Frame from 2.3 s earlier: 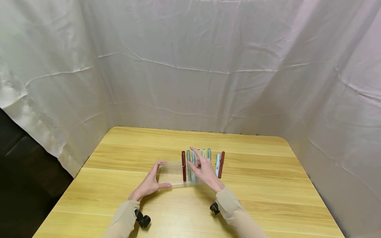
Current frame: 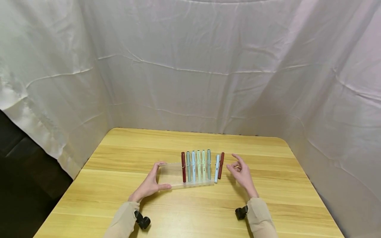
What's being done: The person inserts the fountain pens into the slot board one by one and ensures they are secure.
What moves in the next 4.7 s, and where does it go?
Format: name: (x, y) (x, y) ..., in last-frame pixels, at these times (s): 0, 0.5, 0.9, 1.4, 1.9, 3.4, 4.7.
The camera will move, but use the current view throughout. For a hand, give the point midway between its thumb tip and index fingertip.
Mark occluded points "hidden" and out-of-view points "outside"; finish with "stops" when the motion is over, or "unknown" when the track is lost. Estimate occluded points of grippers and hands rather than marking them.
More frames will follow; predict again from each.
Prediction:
dark red fountain pen: (221, 165) (221, 165) (221, 165) (223, 171) (223, 172) (224, 177) (224, 176)
right hand: (231, 160) (229, 159) (225, 159) (225, 164) (223, 160) (223, 165) (224, 164)

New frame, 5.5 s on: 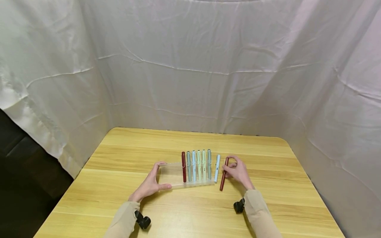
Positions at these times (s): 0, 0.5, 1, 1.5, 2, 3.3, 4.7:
dark red fountain pen: (224, 174) (225, 171) (225, 169) (223, 166) (219, 165) (191, 164) (182, 169)
right hand: (226, 162) (227, 159) (227, 157) (226, 155) (222, 154) (192, 154) (182, 161)

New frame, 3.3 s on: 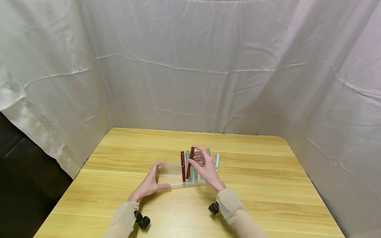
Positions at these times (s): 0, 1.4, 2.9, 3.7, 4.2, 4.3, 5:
dark red fountain pen: (190, 163) (181, 169) (178, 168) stops
right hand: (191, 154) (181, 161) (177, 160) (178, 158) (178, 157) (179, 157) (223, 151)

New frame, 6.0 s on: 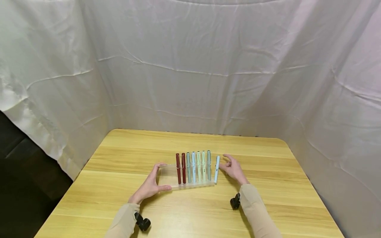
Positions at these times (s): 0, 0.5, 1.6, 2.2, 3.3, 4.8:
light blue fountain pen: (217, 170) (216, 170) (221, 177) stops

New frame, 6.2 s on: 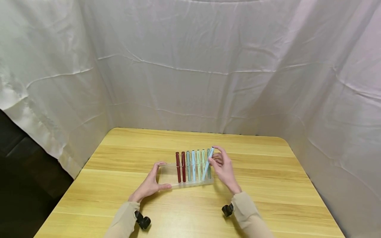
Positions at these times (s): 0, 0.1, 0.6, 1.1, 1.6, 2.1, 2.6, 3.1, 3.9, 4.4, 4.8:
light blue fountain pen: (208, 164) (204, 164) (192, 164) (185, 164) (181, 165) (177, 168) (175, 171) (175, 171) (173, 169) stops
right hand: (211, 153) (208, 153) (196, 154) (189, 154) (184, 156) (178, 159) (176, 162) (175, 163) (173, 160) stops

